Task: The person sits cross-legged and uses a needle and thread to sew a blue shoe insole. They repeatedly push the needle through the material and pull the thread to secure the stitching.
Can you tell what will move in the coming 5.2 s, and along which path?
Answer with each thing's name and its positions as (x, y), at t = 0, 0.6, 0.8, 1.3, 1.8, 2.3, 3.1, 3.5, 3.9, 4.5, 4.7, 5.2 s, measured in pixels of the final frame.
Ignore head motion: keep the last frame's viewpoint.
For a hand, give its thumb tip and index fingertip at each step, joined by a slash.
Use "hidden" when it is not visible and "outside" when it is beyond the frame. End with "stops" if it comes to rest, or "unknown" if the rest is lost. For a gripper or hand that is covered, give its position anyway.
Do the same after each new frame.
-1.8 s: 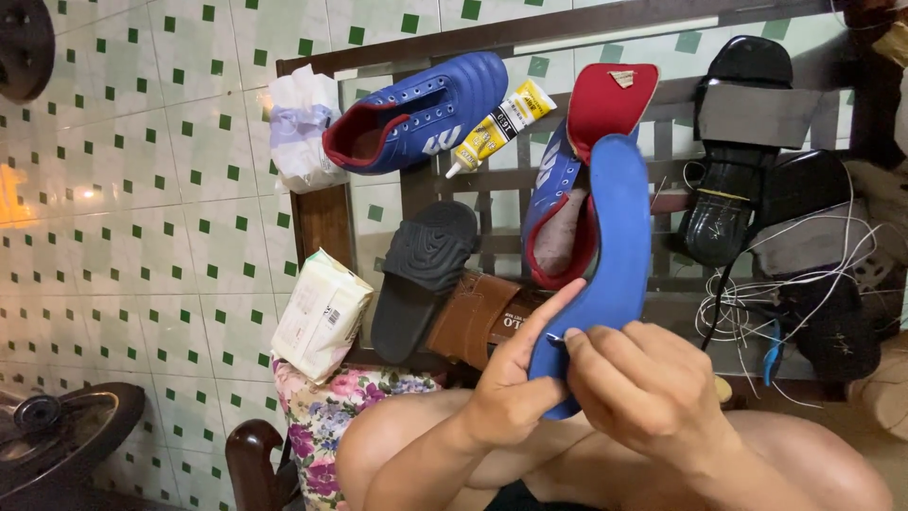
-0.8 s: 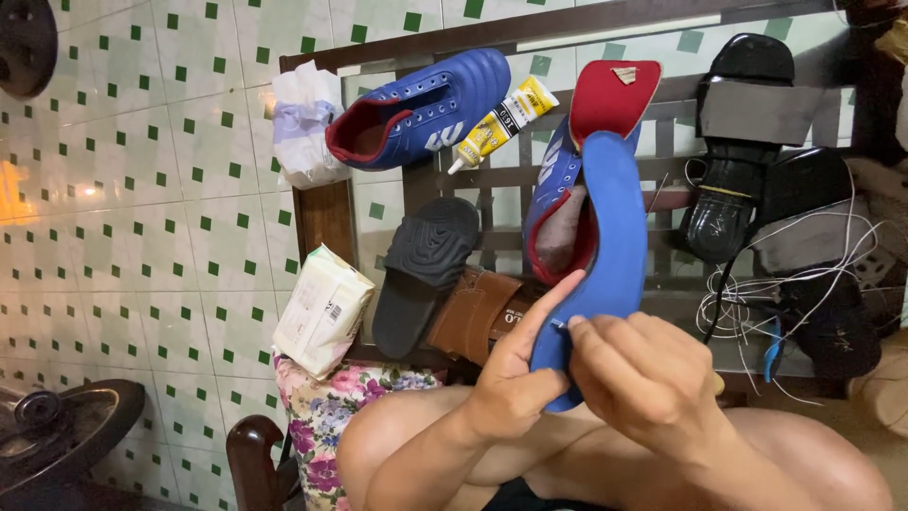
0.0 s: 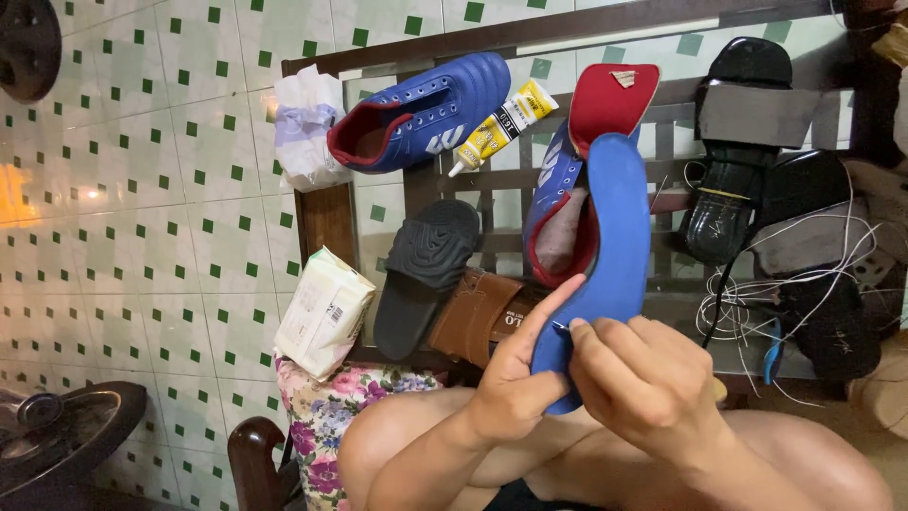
right hand: (585, 329)/(577, 325) (586, 330)/(582, 321) (593, 329)/(591, 309) (579, 339)/(575, 335) (590, 327)/(580, 319) (575, 346)/(567, 334) (584, 333)/(579, 323) (586, 330)/(579, 323) (575, 339)/(568, 330) (576, 334)/(570, 326) (573, 337)/(570, 334) (581, 330)/(574, 326)

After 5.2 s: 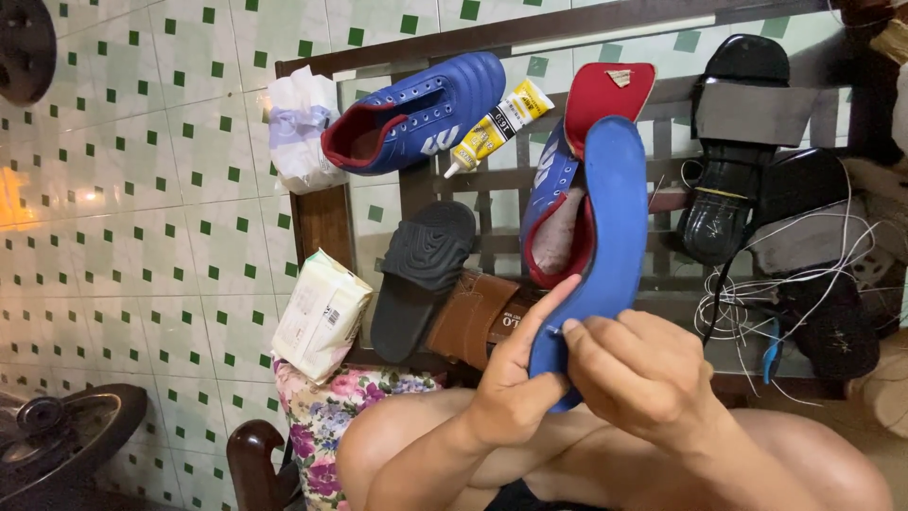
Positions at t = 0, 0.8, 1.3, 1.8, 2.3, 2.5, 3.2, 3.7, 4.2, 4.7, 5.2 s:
blue shoe insole: (613, 258) (610, 263) (609, 260) (617, 260) (609, 260) (610, 266) (613, 271) (615, 272) (624, 271) stops
metal tool with pale wooden handle: (630, 352) (625, 354) (625, 350) (626, 353) (636, 343) (638, 355) (659, 348) (647, 363) (649, 363) (645, 357) (647, 367)
right hand: (577, 332)/(569, 328) (564, 342)/(561, 339) (568, 331)/(566, 332) (562, 348)/(559, 345) (588, 322)/(584, 313) (576, 335)/(571, 330) (600, 320)/(593, 308) (583, 339)/(573, 334) (588, 336)/(578, 331) (589, 333)/(579, 328) (581, 345)/(573, 337)

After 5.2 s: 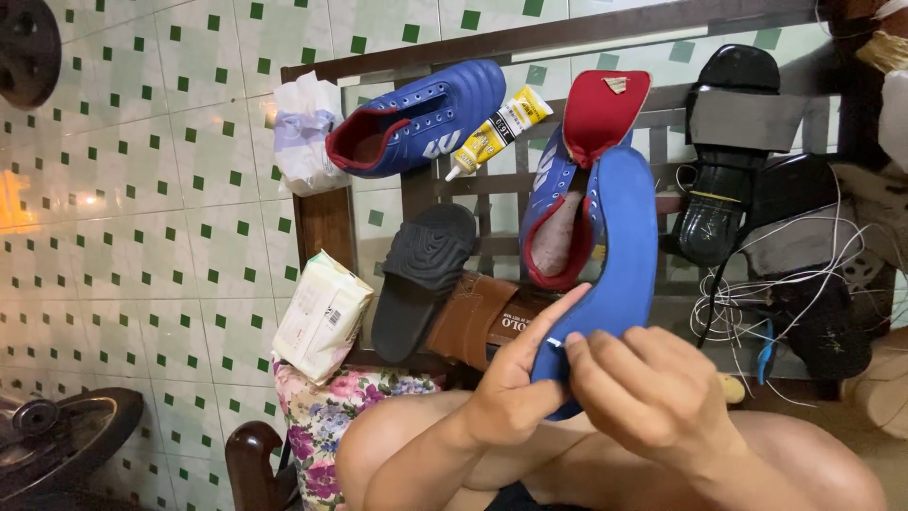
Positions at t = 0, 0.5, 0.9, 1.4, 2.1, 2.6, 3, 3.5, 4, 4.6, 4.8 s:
metal tool with pale wooden handle: (644, 366) (646, 353) (643, 364) (655, 354) (639, 366) (665, 343) (657, 359) (655, 367) (661, 357) (650, 366) (647, 358)
right hand: (580, 345)/(572, 337) (593, 328)/(583, 318) (576, 351)/(568, 338) (592, 339)/(587, 323) (574, 352)/(566, 344) (611, 310)/(602, 294) (598, 335)/(586, 327) (594, 341)/(582, 335) (599, 333)/(592, 316) (580, 349)/(574, 339) (585, 337)/(578, 330)

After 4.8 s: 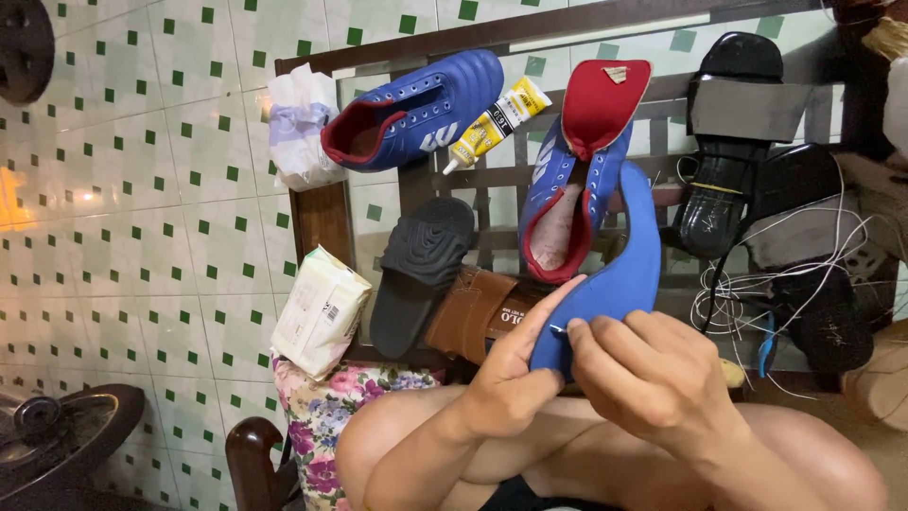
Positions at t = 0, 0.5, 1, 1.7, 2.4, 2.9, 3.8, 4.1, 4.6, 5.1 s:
blue shoe insole: (617, 284) (625, 282) (623, 279) (625, 273) (630, 269) (630, 269) (626, 270) (626, 270) stops
metal tool with pale wooden handle: (645, 352) (647, 353) (669, 341) (649, 355) (664, 341) (662, 347) (650, 350) (650, 352) (636, 365) (653, 349)
right hand: (583, 332)/(575, 324) (576, 336)/(572, 337) (614, 311)/(604, 295) (590, 331)/(585, 312) (609, 314)/(605, 294) (599, 318)/(597, 301) (589, 323)/(587, 314) (585, 329)/(583, 312) (567, 344)/(566, 328) (594, 325)/(586, 308)

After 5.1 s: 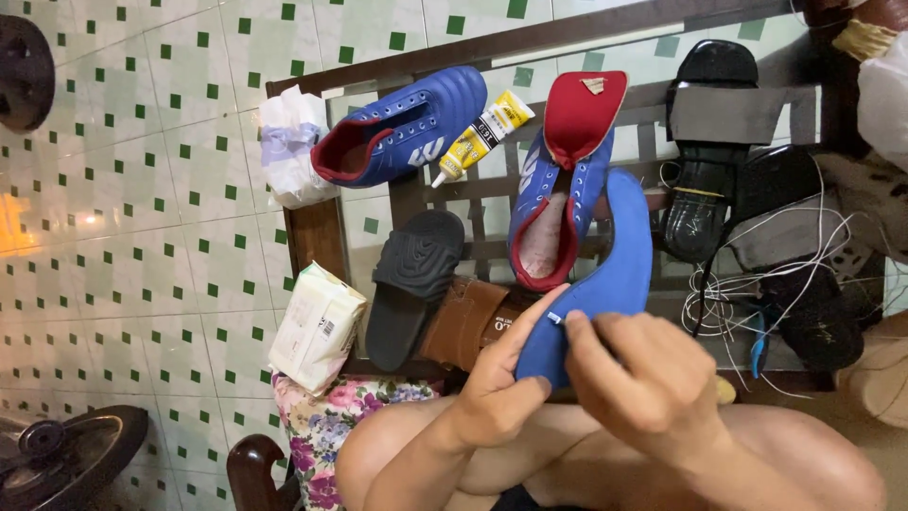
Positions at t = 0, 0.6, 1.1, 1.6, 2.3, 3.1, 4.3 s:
blue shoe insole: (610, 284) (601, 281) (500, 391) (422, 455) outside outside outside
metal tool with pale wooden handle: (640, 355) (631, 349) (574, 386) outside outside outside outside
left hand: (541, 385)/(568, 295) (537, 378)/(564, 289) (449, 494)/(465, 375) outside/(384, 426) outside/(365, 501) outside (458, 510)/(500, 429)
right hand: (582, 333)/(573, 316) (576, 325)/(568, 313) (596, 363)/(590, 343) (544, 463)/(538, 455) outside outside (629, 490)/(613, 485)

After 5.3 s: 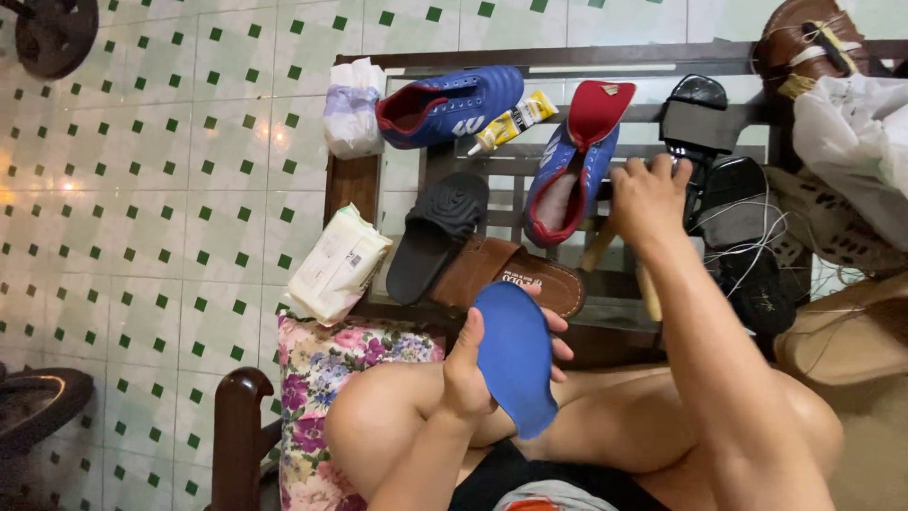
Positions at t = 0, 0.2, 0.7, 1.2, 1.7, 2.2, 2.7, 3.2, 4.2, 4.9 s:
blue shoe insole: (515, 356) (511, 373) (521, 395) (523, 382) (554, 396) (591, 356) (581, 277) (579, 299) (570, 348) (584, 341)
awl with brown wooden handle: (597, 247) (597, 247) (634, 253) (637, 203) (620, 208) stops
small dark piece of sandpaper: hidden (614, 184) (656, 172) (710, 169) (629, 337) (656, 332) (576, 302) (618, 265) (632, 265) (601, 271)
left hand: (472, 308)/(533, 289) (450, 310)/(531, 295) (501, 374)/(545, 316) (521, 408)/(538, 340) (578, 413)/(573, 331) (588, 379)/(618, 291) (585, 315)/(593, 224) (572, 319)/(596, 233) (544, 280)/(611, 271) (560, 281)/(603, 253)
right hand: (616, 194)/(622, 181) (625, 189)/(622, 175) (668, 186)/(666, 176) (703, 186)/(699, 175) (646, 331)/(643, 342) (651, 331)/(665, 325) (587, 292)/(583, 294) (632, 250)/(627, 255) (646, 264)/(639, 250) (607, 267)/(614, 263)

